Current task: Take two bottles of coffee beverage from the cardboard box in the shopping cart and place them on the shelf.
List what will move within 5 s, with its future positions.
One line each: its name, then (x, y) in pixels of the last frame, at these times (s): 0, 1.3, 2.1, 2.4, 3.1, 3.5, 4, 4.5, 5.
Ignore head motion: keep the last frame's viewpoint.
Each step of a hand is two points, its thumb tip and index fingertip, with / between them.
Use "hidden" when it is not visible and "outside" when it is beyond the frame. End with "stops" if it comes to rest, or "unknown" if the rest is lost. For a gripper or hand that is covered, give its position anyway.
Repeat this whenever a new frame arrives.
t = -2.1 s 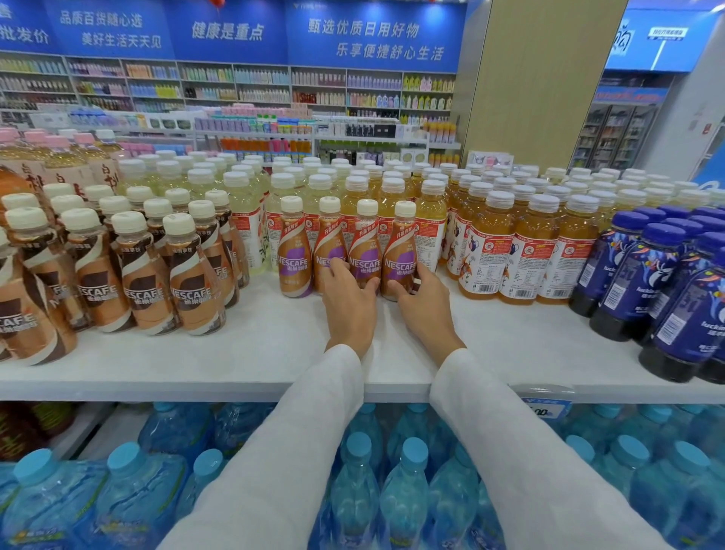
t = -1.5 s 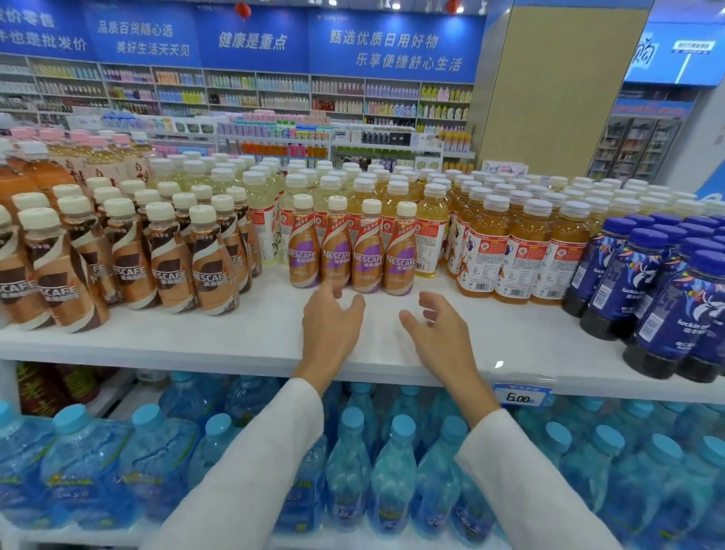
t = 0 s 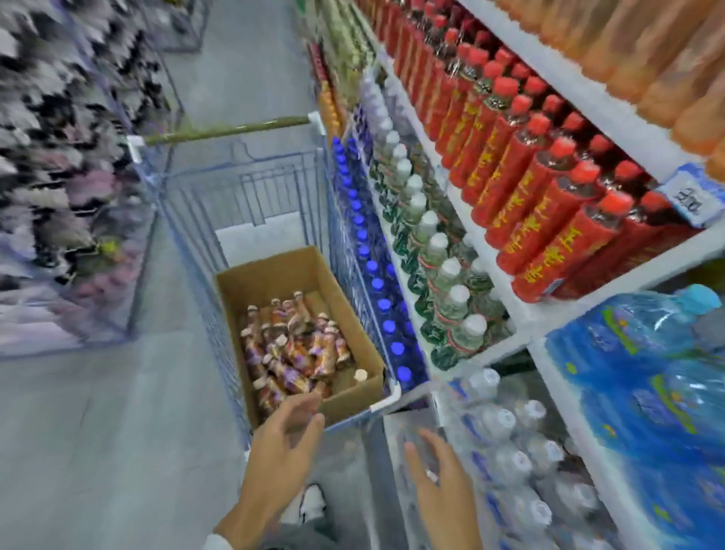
purple-label Nescafe coffee bottle: hidden (282, 362) (275, 359) (269, 374) (318, 290) (471, 307) outside hidden hidden
purple-label Nescafe coffee bottle: hidden (324, 352) (325, 341) (326, 347) (379, 294) (538, 333) outside hidden hidden
left hand: (318, 414)/(320, 399) (299, 364)/(291, 381) (283, 364)/(263, 378) (280, 375)/(267, 389) (329, 306)/(324, 297) (474, 328)/(474, 317) outside unknown
right hand: (400, 446)/(407, 429) (354, 338)/(353, 336) (307, 347)/(330, 344) (312, 359)/(334, 344) (355, 308)/(386, 290) (506, 350)/(556, 335) outside unknown

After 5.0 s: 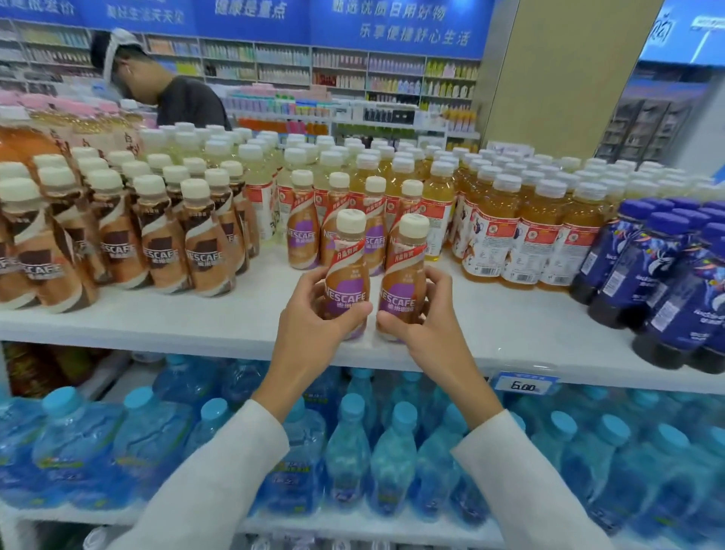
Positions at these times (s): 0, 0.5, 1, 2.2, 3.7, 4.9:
purple-label Nescafe coffee bottle: (347, 274) (352, 272) (347, 268) (288, 240) (294, 235) hidden
purple-label Nescafe coffee bottle: (403, 278) (400, 277) (410, 274) (442, 236) (441, 236) hidden
left hand: (372, 307)/(337, 269) (366, 315)/(336, 280) (358, 301)/(326, 269) (303, 269)/(280, 244) (303, 274)/(269, 254) outside
right hand: (374, 316)/(410, 274) (377, 319)/(402, 278) (391, 307)/(419, 278) (422, 259)/(451, 239) (428, 277)/(453, 257) outside

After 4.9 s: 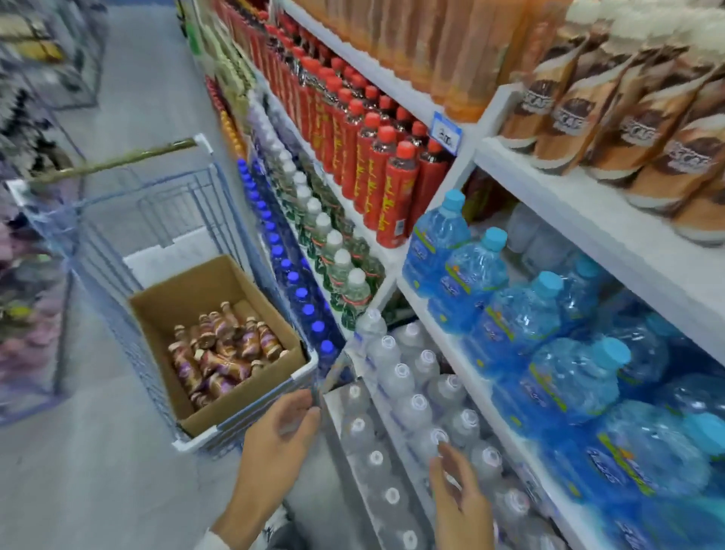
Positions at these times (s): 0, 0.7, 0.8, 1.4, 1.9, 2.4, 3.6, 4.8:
purple-label Nescafe coffee bottle: hidden (224, 362) (224, 362) (224, 362) (212, 355) (176, 347) (179, 284) outside
purple-label Nescafe coffee bottle: hidden (219, 325) (219, 325) (219, 325) (219, 325) (217, 323) (253, 288) outside
left hand: (318, 407)/(317, 395) (162, 374)/(160, 367) (149, 373)/(149, 368) (203, 337)/(200, 351) (223, 345)/(212, 367) (178, 336)/(165, 353) (189, 289)/(192, 272) outside
right hand: (423, 464)/(429, 448) (259, 360)/(264, 350) (242, 348)/(248, 341) (234, 303)/(238, 303) (247, 302)/(250, 303) (204, 312)/(223, 316) (225, 288)/(247, 295) outside

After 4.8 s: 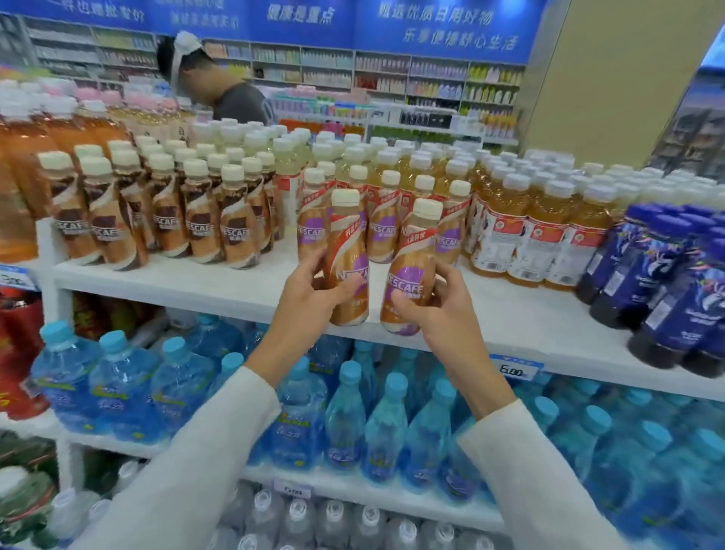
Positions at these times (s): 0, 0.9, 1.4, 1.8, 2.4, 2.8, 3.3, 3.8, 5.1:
purple-label Nescafe coffee bottle: (347, 259) (366, 254) (359, 251) (349, 225) stops
purple-label Nescafe coffee bottle: (411, 269) (407, 265) (399, 258) (385, 232) stops
left hand: (360, 277)/(347, 249) (365, 289)/(344, 265) (366, 283)/(339, 259) (355, 255)/(331, 239) (354, 250)/(330, 233) (354, 249)/(329, 236) (355, 252)/(330, 239) (330, 293)/(323, 278) outside
right hand: (392, 295)/(418, 264) (384, 303)/(409, 269) (376, 292)/(406, 267) (366, 264)/(394, 241) (366, 259)/(392, 242) (365, 258)/(392, 241) (363, 258)/(393, 241) (384, 307)/(398, 286) outside

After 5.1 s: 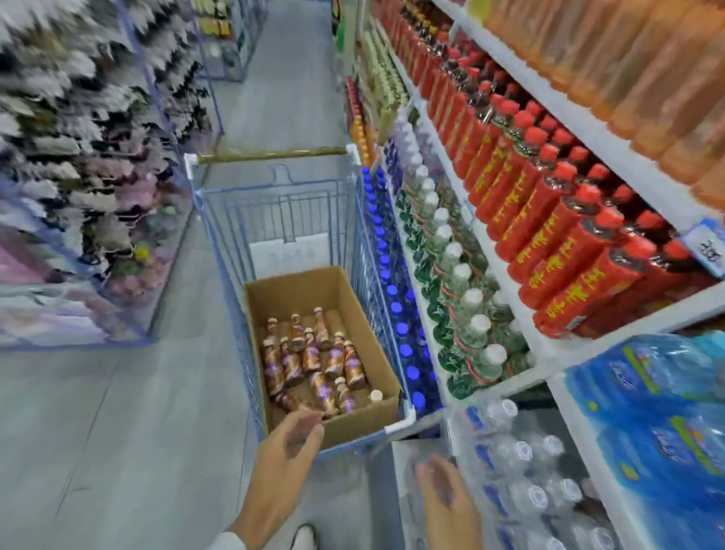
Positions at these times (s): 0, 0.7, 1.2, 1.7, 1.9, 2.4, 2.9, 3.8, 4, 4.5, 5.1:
purple-label Nescafe coffee bottle: (293, 404) (293, 404) (291, 403) (280, 380) (257, 373) (246, 379) (252, 349) outside outside hidden hidden
purple-label Nescafe coffee bottle: (273, 367) (273, 367) (273, 367) (273, 367) (273, 367) (269, 365) (305, 335) outside outside hidden hidden
left hand: (318, 428)/(321, 418) (298, 376)/(295, 377) (312, 394)/(287, 419) (292, 371)/(280, 385) (271, 366)/(258, 379) (257, 374)/(245, 387) (267, 356)/(260, 355) outside outside unknown
right hand: (407, 467)/(416, 457) (353, 344)/(352, 342) (347, 353)/(347, 354) (297, 345)/(303, 344) (270, 362)/(277, 351) (268, 376)/(274, 362) (293, 339)/(308, 328) outside outside unknown

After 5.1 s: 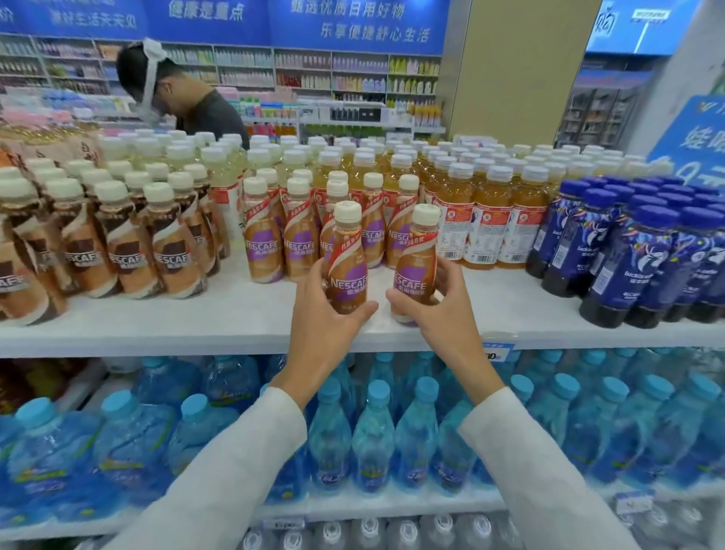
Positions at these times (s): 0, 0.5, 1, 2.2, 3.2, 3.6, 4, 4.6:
purple-label Nescafe coffee bottle: (347, 260) (352, 262) (360, 260) (374, 230) (372, 242) (372, 242) (372, 242) hidden
purple-label Nescafe coffee bottle: (416, 264) (406, 263) (401, 262) (409, 234) (415, 237) (415, 237) hidden hidden
left hand: (375, 298)/(328, 258) (370, 298)/(330, 269) (376, 294)/(338, 266) (382, 262)/(361, 245) (375, 286)/(350, 269) (277, 397)/(271, 379) outside unknown
right hand: (390, 290)/(426, 255) (389, 303)/(413, 268) (382, 300)/(410, 266) (393, 267)/(418, 241) (406, 294)/(416, 265) (373, 368)/(373, 338) outside/(226, 534) outside

